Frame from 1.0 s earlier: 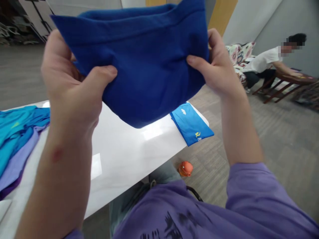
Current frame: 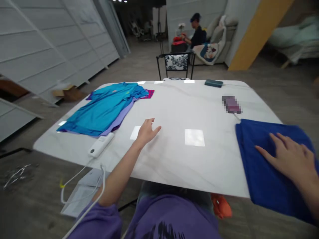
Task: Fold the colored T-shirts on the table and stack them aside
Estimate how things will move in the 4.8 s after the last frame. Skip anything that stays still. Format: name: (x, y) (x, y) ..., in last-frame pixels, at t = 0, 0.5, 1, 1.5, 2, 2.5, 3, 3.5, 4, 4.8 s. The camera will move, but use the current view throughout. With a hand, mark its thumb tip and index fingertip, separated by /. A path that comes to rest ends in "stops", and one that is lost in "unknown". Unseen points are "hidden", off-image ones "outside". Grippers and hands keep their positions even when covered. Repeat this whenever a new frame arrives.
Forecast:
turquoise T-shirt with green logo: (102, 108) (102, 108) (101, 107) (100, 107) (112, 106) (159, 118) (171, 128) (171, 134) (173, 138) (175, 138)
left hand: (160, 127)/(155, 119) (105, 126)/(104, 124) (104, 127)/(101, 127) (93, 122)/(94, 125) (109, 128)/(110, 130) (184, 158)/(181, 160) (141, 146)/(145, 142) (133, 168)/(135, 167) (149, 147)/(147, 139) (159, 103)/(157, 99)
right hand: (258, 148)/(268, 131) (160, 121)/(162, 121) (127, 98)/(127, 94) (135, 83)/(136, 83) (159, 85)/(161, 80) unknown

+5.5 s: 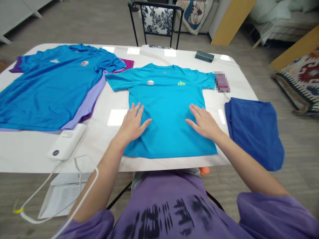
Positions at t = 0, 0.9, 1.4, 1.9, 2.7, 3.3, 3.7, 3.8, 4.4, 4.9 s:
turquoise T-shirt with green logo: (168, 112) (163, 119) (158, 125) (160, 122) (181, 119) (182, 121) (175, 118) (173, 119) (173, 116) (174, 113)
left hand: (150, 120)/(143, 106) (128, 155)/(120, 151) (126, 153)/(122, 148) (124, 153)/(122, 152) (170, 152)/(173, 143) (163, 151)/(163, 134) (161, 148)/(163, 127) (161, 149)/(163, 128) (154, 145)/(154, 127) (157, 156)/(156, 149)
right hand: (187, 119)/(189, 105) (192, 142)/(189, 127) (101, 87)/(113, 83) (108, 71)/(111, 70) (185, 79)/(187, 74) (180, 72)/(183, 71) (151, 63)/(156, 66) (150, 62)/(154, 65) (153, 79)/(155, 73) (169, 128)/(171, 130)

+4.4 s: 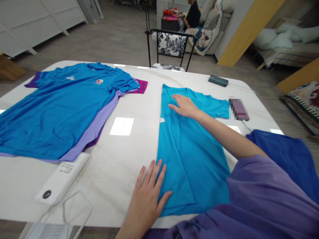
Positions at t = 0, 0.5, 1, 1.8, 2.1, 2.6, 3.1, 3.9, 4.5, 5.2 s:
turquoise T-shirt with green logo: (189, 149) (194, 150) (196, 159) (195, 160) (195, 161) (194, 159) (194, 157) (198, 165) (193, 153) (191, 152)
left hand: (167, 190)/(169, 167) (172, 209)/(171, 197) (156, 216)/(156, 208) (163, 220)/(161, 209) (157, 218)/(159, 218) (153, 217)/(151, 222) (150, 219)/(148, 223) (172, 194)/(170, 174) (172, 192)/(168, 169) (186, 190)/(184, 168)
right hand: (169, 105)/(170, 98) (187, 167)/(187, 168) (188, 212)/(187, 203) (191, 214)/(186, 212) (193, 215)/(189, 214) (184, 212)/(184, 208) (191, 212)/(191, 214) (196, 149)/(193, 143) (202, 117)/(197, 113) (207, 107)/(211, 102)

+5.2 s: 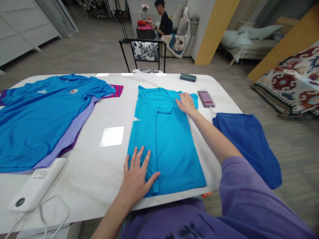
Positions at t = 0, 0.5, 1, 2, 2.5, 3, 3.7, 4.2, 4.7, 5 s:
turquoise T-shirt with green logo: (164, 139) (162, 139) (155, 140) (136, 138) (146, 139) (145, 134) (140, 148) (148, 169) hidden (149, 140)
left hand: (159, 171)/(155, 152) (213, 186)/(205, 173) (189, 183)/(194, 179) (149, 175)/(150, 160) (152, 185)/(157, 161) (153, 187)/(159, 162) (157, 207)/(155, 170) (130, 214)/(142, 204) outside (133, 112)/(126, 106)
right hand: (175, 99)/(179, 95) (193, 95)/(194, 93) unknown

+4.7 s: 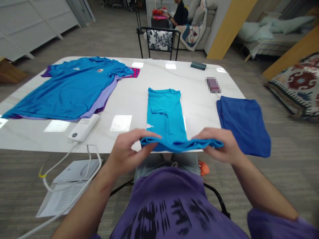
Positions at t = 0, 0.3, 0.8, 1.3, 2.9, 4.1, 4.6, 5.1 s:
turquoise T-shirt with green logo: (166, 123) (166, 108) (167, 117) (203, 59) (250, 127) stops
blue T-shirt with white logo: (70, 88) (70, 88) (70, 88) (70, 88) (73, 87) (79, 83) (101, 99) (146, 107)
left hand: (153, 143)/(157, 139) (152, 83)/(146, 79) (156, 93)/(151, 93) (214, 43)/(198, 20) (80, 111)/(80, 110) (18, 76)/(20, 79) (95, 100)/(94, 98) (197, 130)/(195, 129)
right hand: (199, 147)/(193, 140) (174, 83)/(178, 78) (175, 95)/(178, 95) (260, 39)/(255, 44) unknown

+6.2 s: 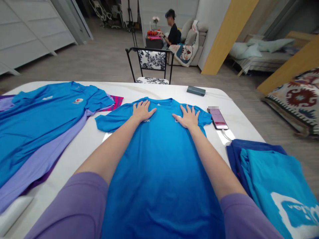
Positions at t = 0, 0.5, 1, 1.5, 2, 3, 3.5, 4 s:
blue T-shirt with white logo: (162, 166) (156, 167) (160, 166) (159, 171) (157, 184) (136, 194) (141, 197) (174, 201)
left hand: (156, 108)/(150, 102) (131, 114)/(122, 108) (119, 113)/(114, 108) (137, 170)/(131, 151) (99, 238)/(91, 207) outside outside outside
right hand: (174, 114)/(181, 106) (177, 110)/(189, 105) (188, 107)/(195, 104) (184, 193)/(188, 163) (208, 221)/(209, 188) (89, 125)/(100, 117) (113, 102)/(117, 103) unknown

